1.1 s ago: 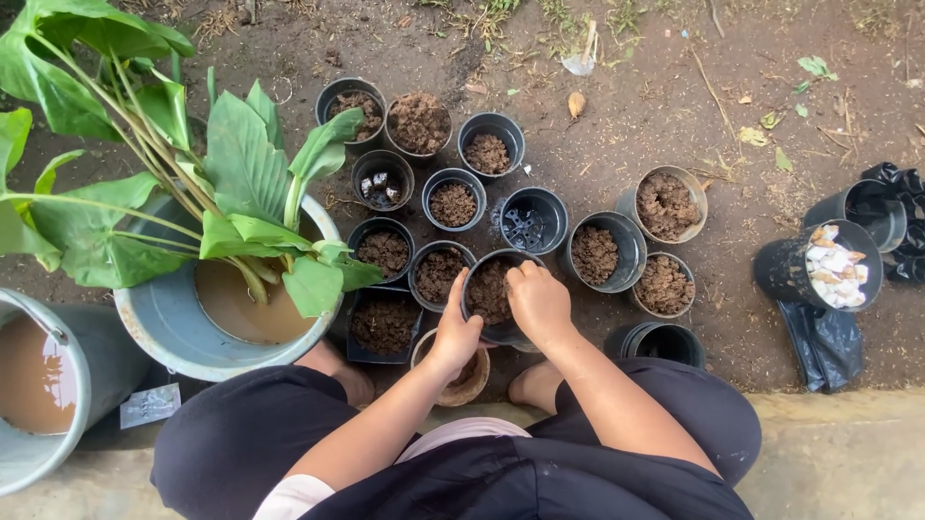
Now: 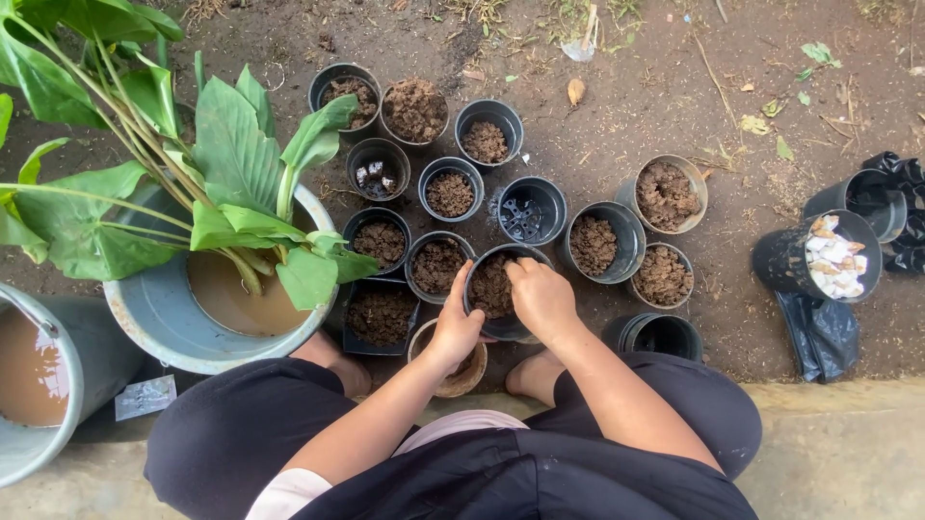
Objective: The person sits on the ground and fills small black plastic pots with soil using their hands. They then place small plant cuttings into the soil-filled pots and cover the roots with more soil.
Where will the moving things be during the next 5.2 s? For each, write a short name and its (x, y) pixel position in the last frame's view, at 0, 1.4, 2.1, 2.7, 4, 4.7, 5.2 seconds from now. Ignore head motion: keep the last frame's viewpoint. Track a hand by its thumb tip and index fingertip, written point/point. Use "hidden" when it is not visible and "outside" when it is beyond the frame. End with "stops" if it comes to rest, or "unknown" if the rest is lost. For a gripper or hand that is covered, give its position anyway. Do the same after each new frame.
round black plastic pot with soil: (507, 292) (515, 299) (503, 285) (497, 284) (475, 262) (485, 278) (479, 279)
left hand: (478, 309)/(470, 257) (480, 313)/(476, 262) (476, 305)/(462, 258) (472, 306)/(455, 255) (456, 292)/(421, 245) (461, 308)/(435, 255) (457, 307)/(433, 265)
right hand: (515, 280)/(513, 275) (503, 285)/(506, 273) (517, 278)/(509, 271) (509, 290)/(507, 282) (495, 273)/(500, 262) (485, 286)/(489, 282) (502, 284)/(502, 282)

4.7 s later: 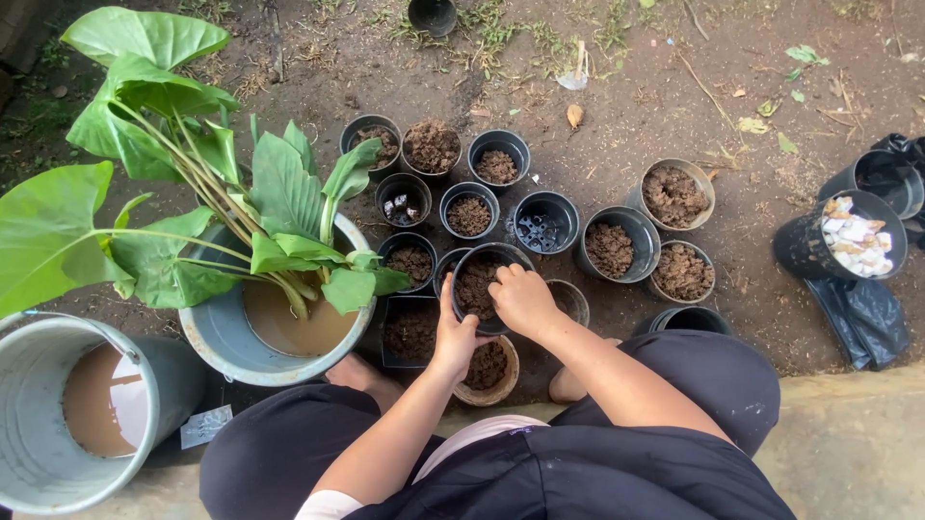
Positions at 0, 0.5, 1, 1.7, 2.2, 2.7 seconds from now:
round black plastic pot with soil: (491, 286) (488, 290) (493, 291) (507, 290) (532, 284) (546, 290)
left hand: (472, 315)/(445, 270) (470, 317)/(446, 281) (468, 308)/(450, 274) (480, 297)/(464, 285) (488, 289)/(487, 284) (493, 305)/(495, 298)
right hand: (496, 298)/(500, 295) (509, 292)/(509, 290) (540, 284)/(547, 285) (534, 297)/(545, 317) (563, 286)/(570, 304) (584, 292)/(593, 306)

